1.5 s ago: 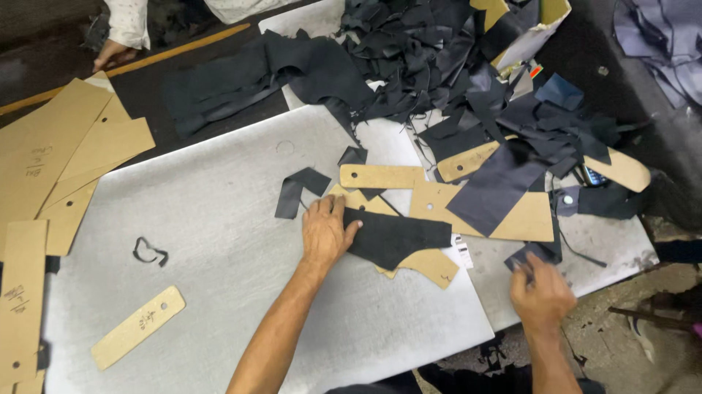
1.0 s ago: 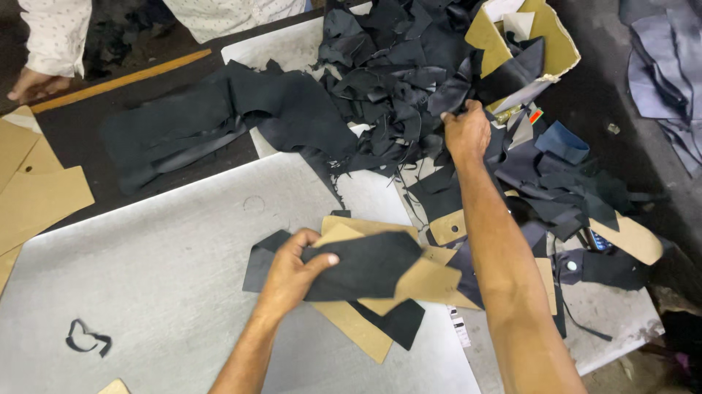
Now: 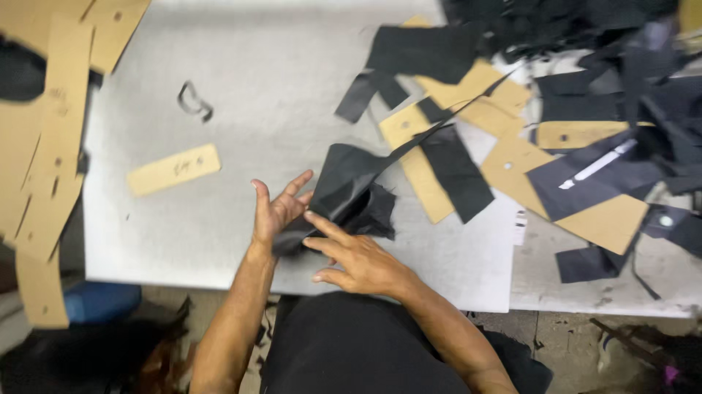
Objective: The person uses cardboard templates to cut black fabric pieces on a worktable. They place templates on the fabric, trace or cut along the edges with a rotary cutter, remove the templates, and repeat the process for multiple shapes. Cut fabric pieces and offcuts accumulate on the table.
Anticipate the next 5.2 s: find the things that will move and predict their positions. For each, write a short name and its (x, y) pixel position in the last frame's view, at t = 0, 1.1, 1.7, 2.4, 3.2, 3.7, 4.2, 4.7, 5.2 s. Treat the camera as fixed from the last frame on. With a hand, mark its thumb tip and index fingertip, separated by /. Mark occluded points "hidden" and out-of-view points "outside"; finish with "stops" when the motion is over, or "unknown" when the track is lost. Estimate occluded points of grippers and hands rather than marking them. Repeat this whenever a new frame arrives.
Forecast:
large ragged black leather piece: (349, 197) (186, 272) (298, 217) (303, 229) (331, 238) (321, 222) (327, 225) (354, 244) (332, 247)
left hand: (255, 187)/(317, 176) (76, 258)/(83, 254) (210, 216)/(209, 210) (230, 248)/(238, 237) (296, 247)/(276, 209) (393, 280)/(398, 228) (264, 224)/(244, 190) (261, 206)/(245, 179) (237, 215)/(242, 203)
right hand: (328, 279)/(318, 251) (271, 319)/(276, 312) (363, 253)/(372, 235) (373, 240)/(388, 239) (385, 209)/(397, 213) (402, 194)/(407, 200) (404, 196)/(412, 202) (436, 213)/(442, 217) (413, 212)/(423, 209)

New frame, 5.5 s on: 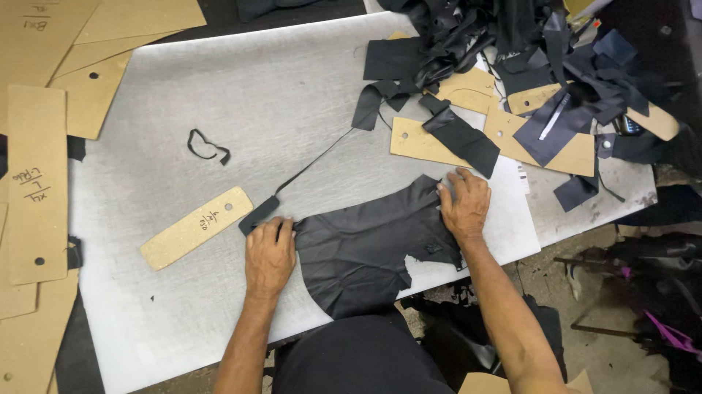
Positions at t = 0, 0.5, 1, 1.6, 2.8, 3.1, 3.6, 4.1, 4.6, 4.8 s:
large ragged black leather piece: (367, 246) (383, 235) (383, 226) (399, 219) (393, 229) stops
dark purple rectangular fabric piece: (552, 128) (552, 128) (552, 128) (552, 128) (572, 117) (527, 145) (408, 220) (395, 222) (563, 123) (576, 129)
left hand: (292, 234)/(289, 218) (292, 225)/(285, 210) (299, 203)/(290, 205) (392, 239)/(364, 204) (363, 249)/(332, 219) (332, 251)/(301, 233) (329, 255)/(323, 245) (338, 246)/(326, 239) (332, 244)/(326, 236) (331, 246)/(315, 229)
right hand: (439, 189)/(449, 177) (454, 180)/(457, 174) (437, 187)/(447, 185) (451, 182)/(458, 175) (549, 140)/(554, 145) (564, 120)/(560, 129) (395, 299)/(385, 290) (446, 214)/(456, 207) (552, 137)/(559, 126) (380, 283)/(369, 240)

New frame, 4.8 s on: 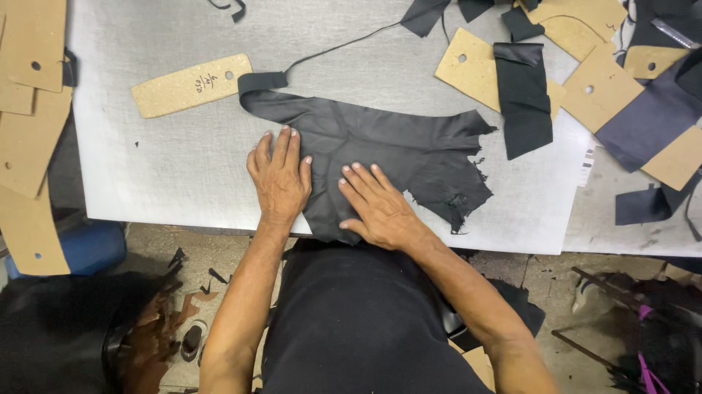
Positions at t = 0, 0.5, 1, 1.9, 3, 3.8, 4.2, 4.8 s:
broad tapered cardboard template: (30, 148) (30, 148) (30, 148) (30, 148) (272, 179) (395, 146) (382, 147) (378, 147)
long rectangular labelled cardboard template: (35, 42) (35, 42) (35, 42) outside (111, 21) stops
wide angular cardboard template: (16, 96) (10, 90) (4, 84) (38, 85) (84, 81) stops
left hand: (308, 159)/(295, 134) (313, 158)/(298, 129) (104, 110)/(55, 87) (151, 121)/(146, 97) (275, 222)/(270, 209) (366, 173)/(355, 140) (372, 174)/(358, 136) (372, 174)/(357, 135)
right hand: (343, 216)/(349, 168) (458, 150)/(491, 110) (421, 178)/(444, 164) (404, 209)/(414, 209) (372, 244)/(373, 209) (438, 194)/(435, 181) (441, 192)/(447, 174) (437, 190)/(447, 172)

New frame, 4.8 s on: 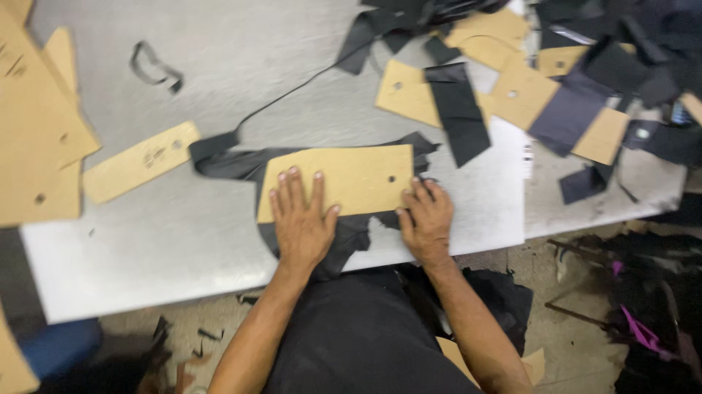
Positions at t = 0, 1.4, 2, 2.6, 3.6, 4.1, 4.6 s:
metal cutting knife: hidden hidden (243, 161) (271, 156) (416, 154) (373, 138) (409, 155)
left hand: (337, 206)/(315, 173) (344, 206)/(316, 177) (340, 210)/(309, 183) (350, 207)/(307, 170) (397, 196)/(394, 151) (401, 196)/(395, 156) (396, 202)/(395, 155)
right hand: (400, 209)/(406, 191) (465, 43)/(462, 32) (268, 198)/(247, 200) (310, 160)/(285, 148) (426, 173)/(424, 156) (401, 151)/(387, 135) (418, 176)/(419, 163)

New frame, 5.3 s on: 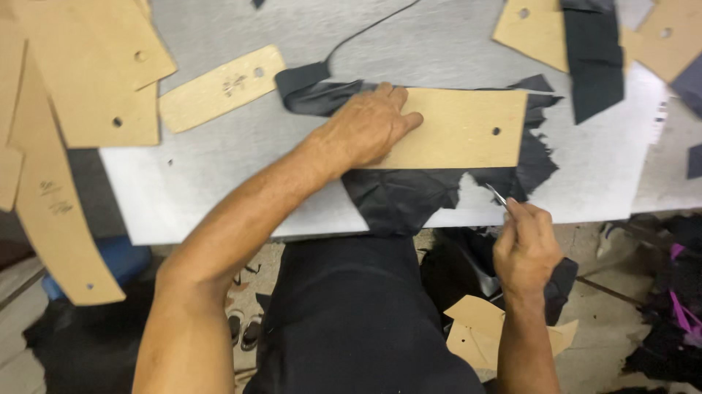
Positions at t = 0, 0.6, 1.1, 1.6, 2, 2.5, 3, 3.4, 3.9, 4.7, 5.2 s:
large ragged black leather piece: (404, 195) (404, 195) (404, 195) (498, 172) (450, 164) (404, 189) (401, 167) (417, 172) (427, 169) (411, 157) (424, 147)
metal cutting knife: (497, 196) (360, 166) (561, 154) (572, 154) (563, 156) (549, 155) (459, 173) (543, 164) (582, 142) (448, 130) (482, 125)
broad tapered cardboard template: (439, 129) (439, 129) (439, 129) (458, 129) outside hidden hidden hidden hidden outside outside
black leather offcut with long thin tail: hidden hidden hidden (322, 84) (322, 84) (290, 97) (291, 171) (137, 180) (153, 125) stops
left hand: (395, 131)/(420, 119) (354, 133)/(403, 102) (409, 142)/(421, 71) (425, 126)/(426, 83) outside (252, 84)/(252, 84) (285, 168)/(287, 169) (125, 185)/(126, 186) (343, 152)/(337, 133) (386, 150)/(378, 134) (395, 191)/(398, 135)
right hand: (501, 211)/(500, 200) (376, 181)/(361, 163) (541, 182)/(565, 158) (576, 152)/(585, 159) (562, 151)/(571, 162) (544, 149)/(554, 158) (451, 180)/(466, 169) (535, 166)/(540, 166) (559, 141)/(583, 129) (450, 130)/(456, 120) (475, 126)/(484, 125)

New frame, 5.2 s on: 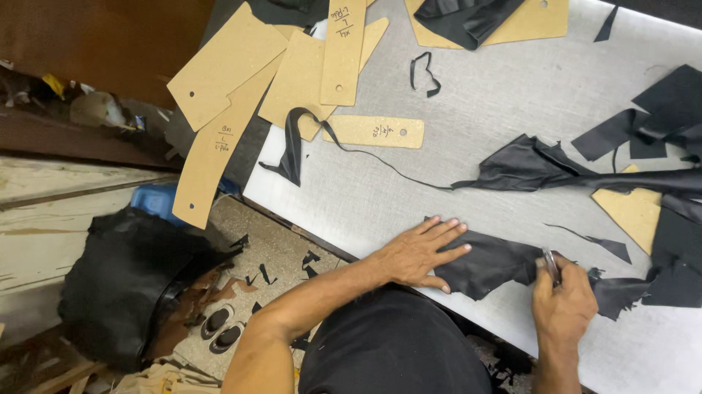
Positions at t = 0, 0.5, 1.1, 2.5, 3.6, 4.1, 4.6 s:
metal cutting knife: (551, 266) (555, 319) outside hidden (596, 269) (576, 279) (560, 341)
small rounded cardboard template: outside outside outside hidden (566, 279) (573, 297) (573, 297)
left hand: (451, 290)/(470, 244) (396, 178)/(400, 149) (450, 257)/(448, 230) (444, 257)/(444, 237) (540, 342)/(531, 282) (541, 311)/(557, 278) (538, 283)/(543, 280)
right hand: (544, 264)/(552, 266) (566, 325)/(575, 322) outside unknown

